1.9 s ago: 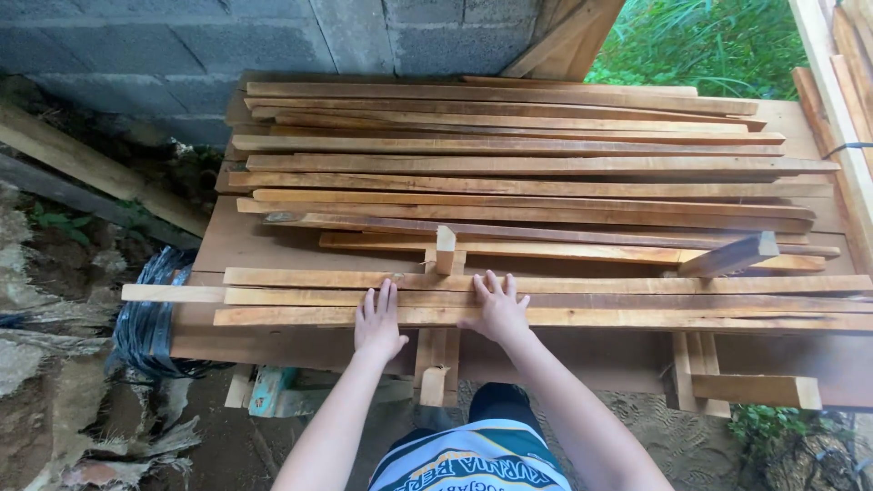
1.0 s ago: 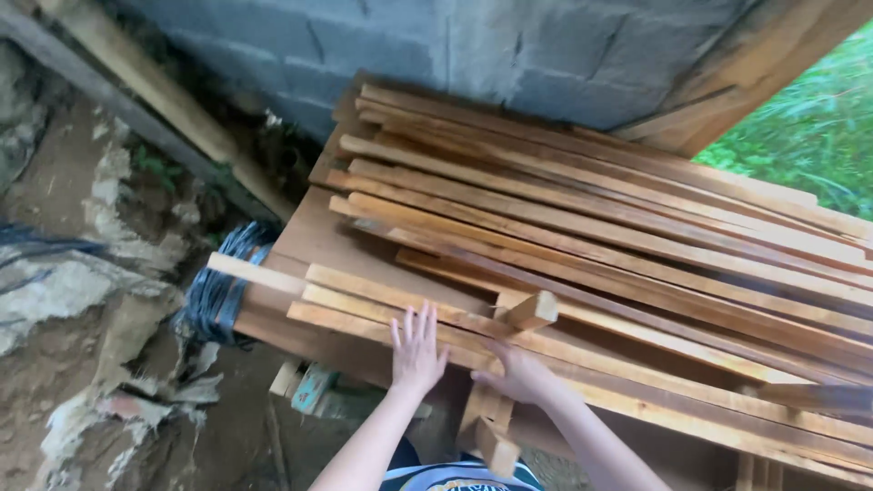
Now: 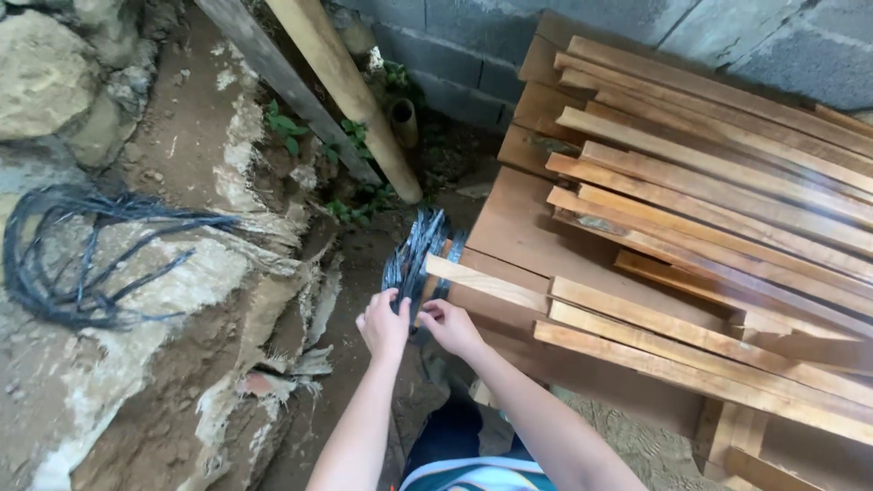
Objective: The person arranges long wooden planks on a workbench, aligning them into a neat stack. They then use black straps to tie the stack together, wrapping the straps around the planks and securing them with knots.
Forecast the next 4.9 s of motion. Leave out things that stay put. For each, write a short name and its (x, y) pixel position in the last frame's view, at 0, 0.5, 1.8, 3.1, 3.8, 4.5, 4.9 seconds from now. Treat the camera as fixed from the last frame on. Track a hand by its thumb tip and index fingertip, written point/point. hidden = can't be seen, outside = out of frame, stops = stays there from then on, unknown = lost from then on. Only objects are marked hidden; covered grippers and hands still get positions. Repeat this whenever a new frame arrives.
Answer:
black plastic tie strap: hidden (430, 260) (701, 376) (687, 374) (756, 309) (737, 326) (751, 326)
left hand: (408, 301)/(398, 294) (413, 309)/(411, 304) (601, 366)/(619, 361) (694, 416)/(707, 426) (733, 352)/(730, 347) (773, 399)/(771, 418) (831, 415)/(810, 429)
right hand: (419, 317)/(423, 309) (404, 293)/(408, 293) (658, 296)/(657, 311) (720, 322)/(711, 321) (814, 362)/(793, 338) (736, 326)/(726, 326) (749, 329)/(731, 330)

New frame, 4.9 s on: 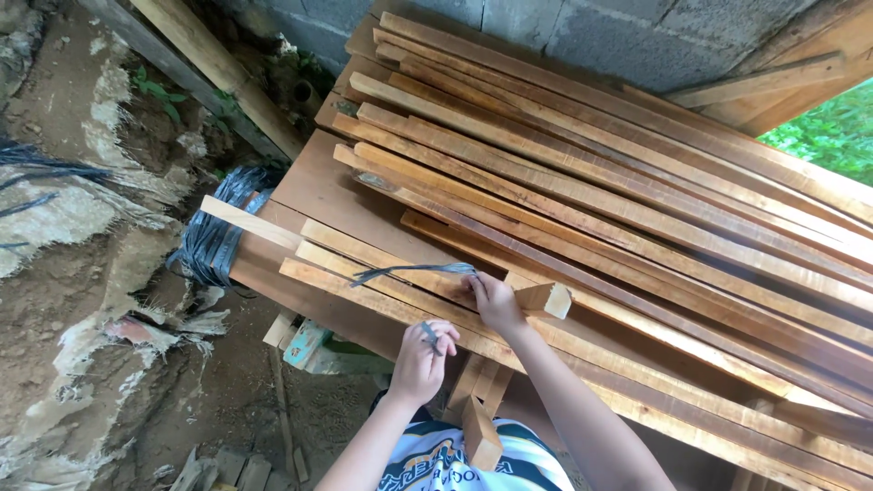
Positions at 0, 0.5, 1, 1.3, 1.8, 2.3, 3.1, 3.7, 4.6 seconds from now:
black plastic tie strap: (443, 269) (455, 308) (463, 297) (462, 300) (457, 296) (460, 304) (467, 293) (469, 297) (476, 268)
left hand: (448, 339)/(446, 357) (471, 278)/(472, 272) (464, 288)/(456, 296) (466, 305)/(463, 309) (455, 297)/(461, 309) (466, 306)/(460, 313) (468, 286)/(460, 302) (466, 314)/(468, 333) (468, 285)/(468, 296)
right hand: (472, 281)/(465, 283) (457, 305)/(462, 309) (469, 279)/(469, 297) (465, 275)/(469, 291) (460, 299)/(475, 300) (474, 302)/(465, 300) (474, 274)/(472, 284) (474, 275)/(468, 282) (478, 262)/(466, 269)

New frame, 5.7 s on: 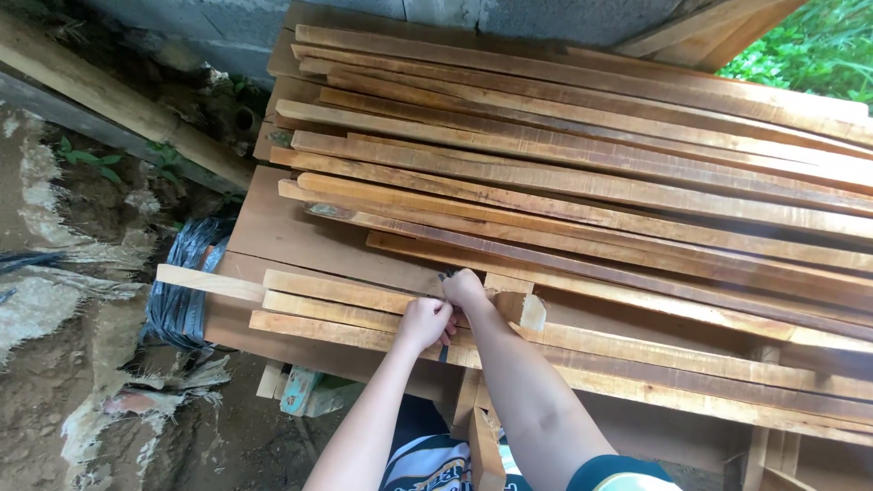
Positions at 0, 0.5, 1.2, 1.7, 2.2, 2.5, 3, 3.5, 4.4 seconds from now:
black plastic tie strap: (447, 327) (451, 302) (450, 331) (447, 324) (445, 324) (448, 320) (448, 321) (444, 315) (446, 312)
left hand: (448, 311)/(454, 331) (458, 317)/(457, 332) (454, 365)/(460, 384) (426, 322)/(450, 326) (432, 323)/(437, 328) (435, 327)/(437, 324) (437, 327)/(435, 326) (450, 330)/(443, 333) (443, 319)/(453, 333)
right hand: (449, 283)/(454, 289) (451, 274)/(459, 282) (446, 277)/(453, 288) (451, 272)/(451, 275) (448, 262)/(444, 273) (447, 248)/(456, 250) (455, 257)/(454, 266) (449, 297)/(461, 298) (443, 295)/(450, 301)

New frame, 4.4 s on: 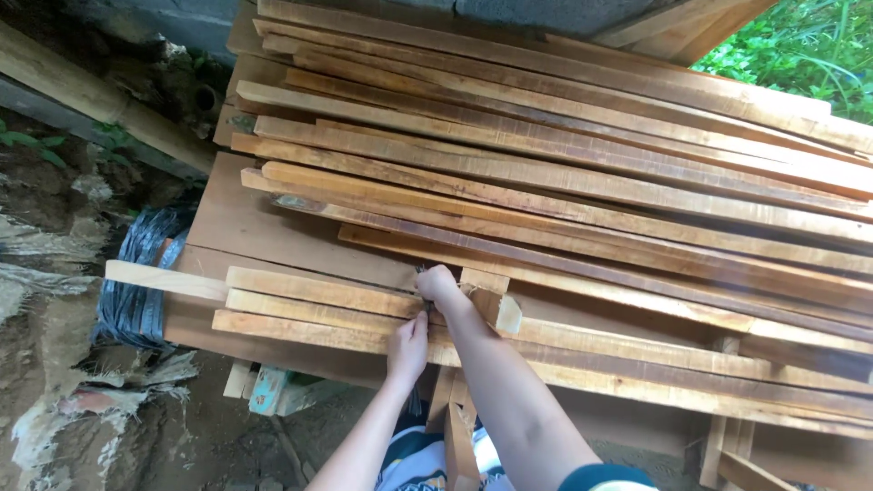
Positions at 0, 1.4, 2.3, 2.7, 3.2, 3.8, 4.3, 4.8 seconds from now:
black plastic tie strap: (426, 306) (430, 318) (424, 292) (427, 294) (428, 288) (429, 297) stops
left hand: (423, 316)/(433, 329) (398, 389)/(406, 410) (416, 226)/(427, 223) (415, 299)/(418, 288) (423, 287)/(421, 285) (424, 298)/(425, 297) stops
right hand: (422, 287)/(429, 293) (436, 273)/(427, 283) (415, 294)/(418, 294) (423, 280)/(427, 298) (426, 274)/(425, 281) (439, 298)/(433, 299) stops

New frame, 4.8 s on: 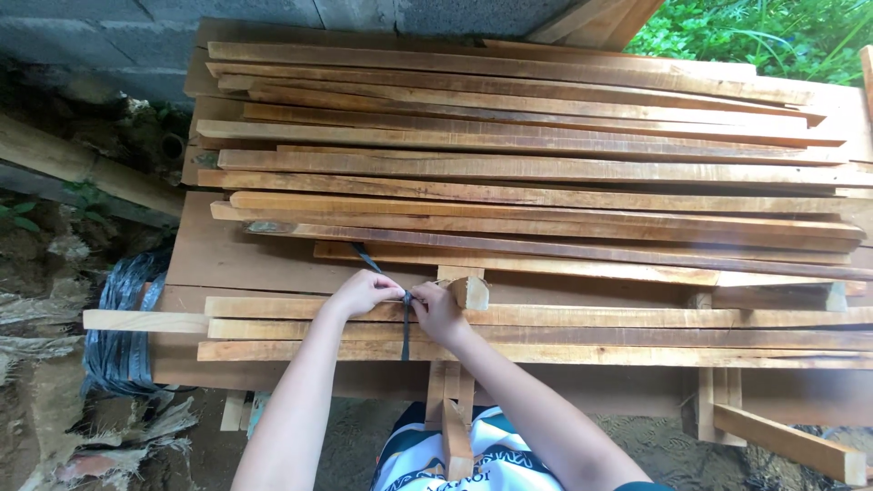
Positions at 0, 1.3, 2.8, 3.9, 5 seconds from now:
left hand: (402, 296)/(402, 294) (399, 277)/(386, 273) (408, 367)/(360, 337) (389, 377)/(363, 337) (247, 380)/(237, 349)
right hand: (411, 301)/(410, 302) (396, 280)/(393, 283) (392, 349)/(406, 297) (412, 368)/(399, 299) (274, 339)/(281, 310)

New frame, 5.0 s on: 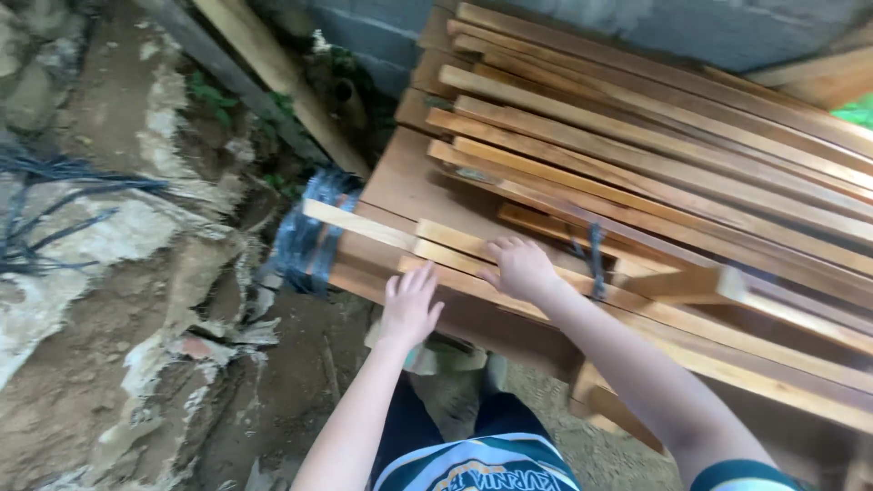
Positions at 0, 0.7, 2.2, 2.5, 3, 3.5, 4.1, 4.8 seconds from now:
black plastic tie strap: hidden hidden (401, 262) (437, 290) (562, 329) (821, 357) (872, 419) (863, 409)
left hand: (442, 304)/(437, 274) (277, 241)/(280, 231) (305, 243)/(290, 240) (400, 261)/(386, 248) (556, 323)/(562, 292) (772, 368)/(757, 345) (805, 416)/(821, 352) (804, 415)/(813, 354)
right hand: (483, 273)/(488, 251) (313, 243)/(320, 247) (453, 218)/(450, 219) (485, 258)/(480, 259) (560, 325)/(553, 324) (826, 379)/(814, 376) outside/(856, 442) (864, 392)/(817, 407)

